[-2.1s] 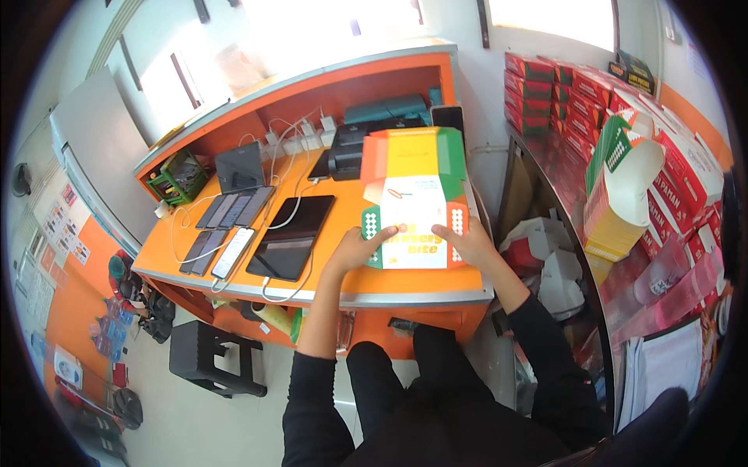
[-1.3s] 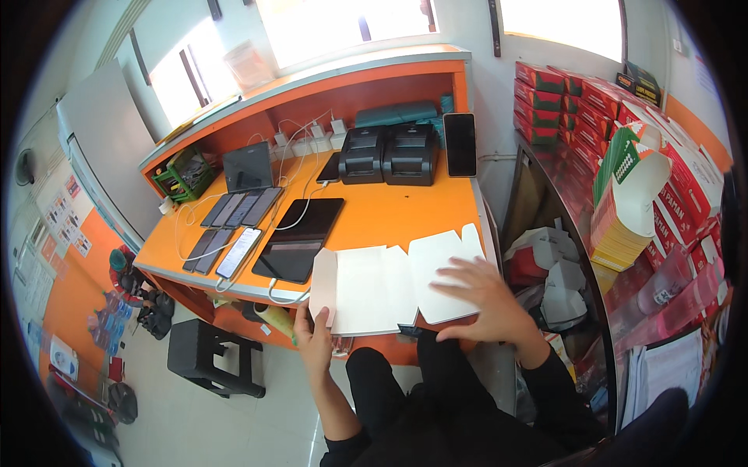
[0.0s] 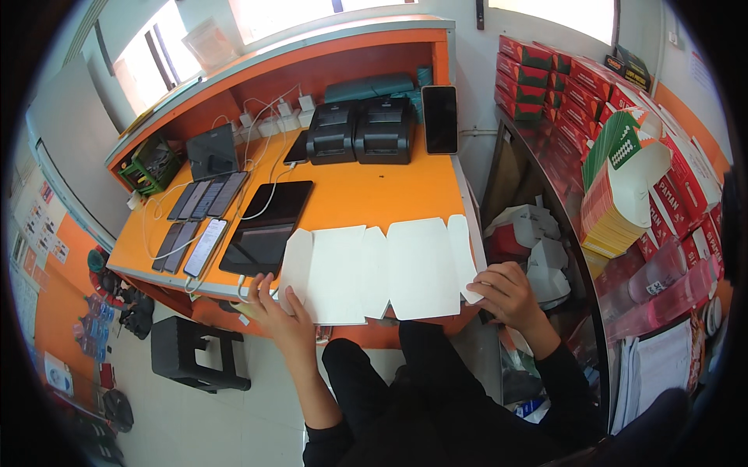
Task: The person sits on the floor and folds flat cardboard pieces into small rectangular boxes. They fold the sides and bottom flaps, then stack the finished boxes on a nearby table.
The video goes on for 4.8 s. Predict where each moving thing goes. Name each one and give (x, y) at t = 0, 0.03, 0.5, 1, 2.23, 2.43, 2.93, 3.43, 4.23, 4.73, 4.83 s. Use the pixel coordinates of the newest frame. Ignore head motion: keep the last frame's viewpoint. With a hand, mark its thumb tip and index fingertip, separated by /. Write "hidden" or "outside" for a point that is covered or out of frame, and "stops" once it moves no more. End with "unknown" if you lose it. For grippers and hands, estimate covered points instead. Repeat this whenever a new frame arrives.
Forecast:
stack of flat cardboard box blanks: (383, 272) (384, 272) (380, 264) (381, 265) (394, 268) (396, 268) (393, 273) (394, 274) (391, 275) (395, 278) (397, 279)
left hand: (287, 290)/(273, 278) (288, 289)/(269, 277) (411, 319)/(411, 292) (411, 315)/(414, 296) (432, 244)/(419, 236) (436, 234)/(422, 215) (438, 240)/(425, 218) stops
right hand: (476, 301)/(474, 288) (475, 301)/(473, 287) (464, 278)/(467, 270) (468, 312)/(473, 279) (456, 235)/(456, 216) (455, 231)/(455, 219) (461, 229)/(454, 220) (475, 244)/(468, 230) (461, 239)/(464, 228) (464, 239)/(458, 232) (464, 247)/(459, 238)

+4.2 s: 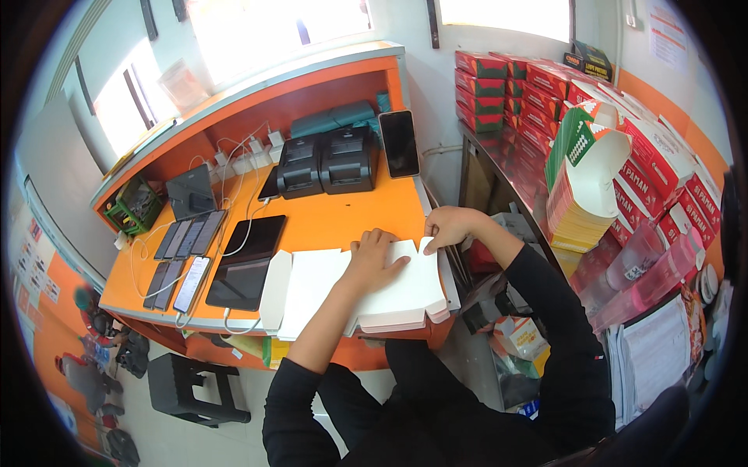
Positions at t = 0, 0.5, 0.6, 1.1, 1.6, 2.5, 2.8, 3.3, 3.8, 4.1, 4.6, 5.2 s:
stack of flat cardboard box blanks: (367, 297) (370, 299) (372, 300) (366, 292) (362, 289) (355, 293) (357, 288) (358, 288) (354, 299) (349, 293) (353, 284) (355, 289)
left hand: (404, 261)/(393, 240) (406, 264)/(393, 243) (409, 264)/(396, 242) (383, 252)/(383, 242) (385, 258)/(381, 242) (356, 272)/(356, 251) (351, 267)/(341, 246) (341, 262)/(341, 244) (344, 268)/(344, 249) (343, 263)/(343, 246) stops
right hand: (429, 255)/(433, 245) (432, 255)/(426, 249) (432, 263)/(426, 255) (408, 253)/(406, 237) (406, 256)/(404, 244) (407, 253)/(401, 244) (365, 253)/(360, 239) (358, 265)/(359, 249) (363, 305)/(363, 284) (350, 314)/(346, 275) (360, 330)/(359, 320) (358, 307)/(362, 277)

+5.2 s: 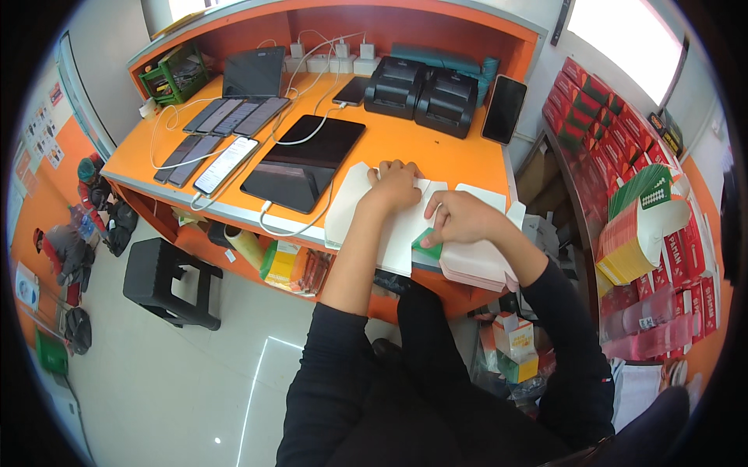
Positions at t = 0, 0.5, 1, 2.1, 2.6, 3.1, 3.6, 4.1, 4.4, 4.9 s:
stack of flat cardboard box blanks: (416, 228) (428, 219) (447, 218) (446, 224) (442, 224) (439, 224) (439, 233) (452, 225) (454, 231) (452, 218)
left hand: (415, 195)/(415, 178) (410, 185)/(410, 165) (362, 271)/(370, 250) (385, 250)/(376, 236) (393, 259)/(388, 208) (393, 261)/(370, 196) (389, 264)/(369, 196) (385, 270)/(371, 199) (381, 268)/(363, 186) (341, 261)/(353, 241)
right hand: (425, 248)/(432, 218) (401, 283)/(398, 255) (416, 271)/(416, 254) (408, 219)/(403, 200) (410, 206)/(409, 190) (403, 198)/(402, 184) (407, 199)/(406, 183) (416, 243)/(406, 224) (412, 197)/(416, 171) (404, 278)/(402, 256)

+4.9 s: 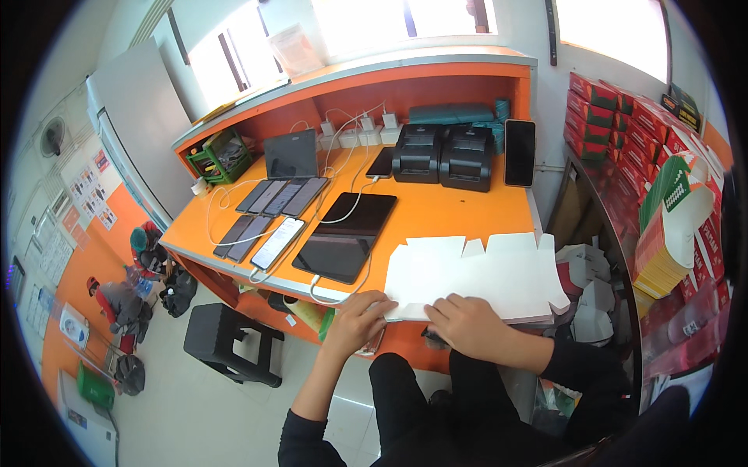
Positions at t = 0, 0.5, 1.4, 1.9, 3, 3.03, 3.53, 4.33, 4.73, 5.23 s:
stack of flat cardboard box blanks: (470, 276) (474, 283) (455, 279) (470, 277) (459, 260) stops
orange, green and white cardboard box: hidden hidden hidden hidden (473, 259) (473, 257) (467, 279) (396, 392) (395, 381) (381, 384)
left hand: (384, 323)/(392, 304) (394, 306)/(384, 300) (414, 314)/(399, 281) (425, 311)/(402, 281) (417, 290)/(419, 284) (417, 285)/(419, 279) (380, 308)/(375, 294) (395, 386)/(374, 362) (380, 383)/(385, 379) (389, 391)/(383, 384)
right hand: (438, 333)/(434, 313) (445, 335)/(440, 318) (408, 260)/(406, 244) (392, 266)/(374, 251) (550, 269)/(550, 264) (550, 264)/(551, 260) (534, 209)/(532, 195) (394, 375)/(381, 364) (398, 404)/(396, 382) (416, 378)/(414, 373)

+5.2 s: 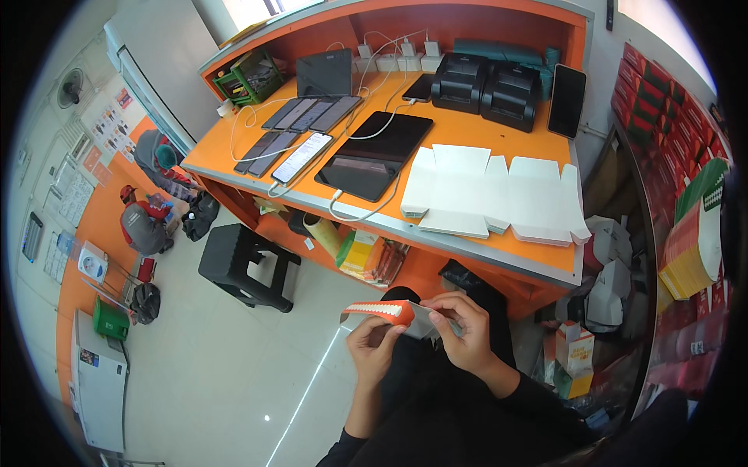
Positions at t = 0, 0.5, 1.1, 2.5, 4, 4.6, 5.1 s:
orange, green and white cardboard box: (392, 316) (384, 324) (389, 321) (415, 320) (446, 304) (445, 294) (450, 306)
left hand: (399, 326)/(394, 317) (413, 331)/(403, 320) (415, 325)/(409, 317) (393, 318)/(379, 302) (411, 336)/(405, 322) (411, 333)/(414, 319) (409, 335)/(412, 321)
right hand: (430, 316)/(429, 309) (423, 323)/(420, 319) (429, 319)/(428, 312) (443, 307)/(454, 297) (428, 331)/(422, 317) (436, 323)/(433, 317) (427, 325)/(429, 320)

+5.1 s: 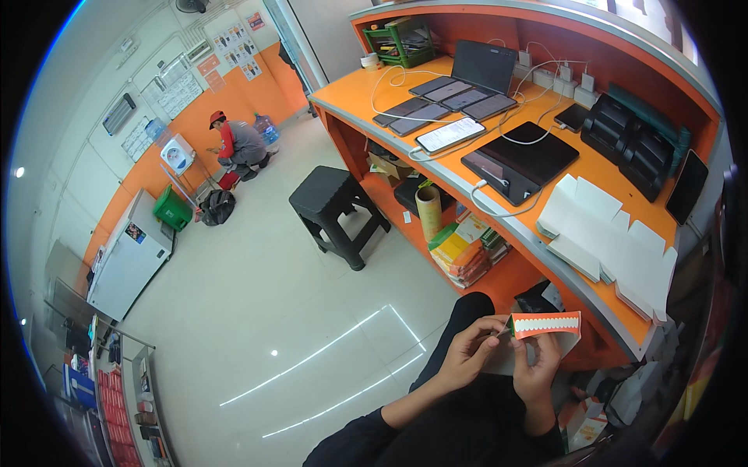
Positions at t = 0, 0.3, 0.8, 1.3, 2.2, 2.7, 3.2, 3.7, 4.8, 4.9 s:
orange, green and white cardboard box: (542, 329) (541, 322) (547, 324) (550, 331) (554, 333) (548, 336) (527, 299) (507, 343) (512, 362) (514, 363)
left hand: (496, 341)/(504, 330) (495, 346)/(503, 336) (501, 349)/(505, 336) (504, 347)/(508, 340) (511, 343)/(511, 336) (509, 341)/(510, 310) (507, 333)/(506, 293) (470, 309)/(475, 289) (476, 346)/(494, 326) (480, 343)/(495, 325)
right hand: (515, 338)/(519, 335) (514, 345)/(513, 331) (517, 345)/(512, 335) (515, 345)/(521, 336) (519, 345)/(528, 333) (512, 353)/(518, 333) (503, 336)/(509, 331) (537, 308)/(544, 288) (525, 334)/(527, 332) (528, 333)/(533, 329)

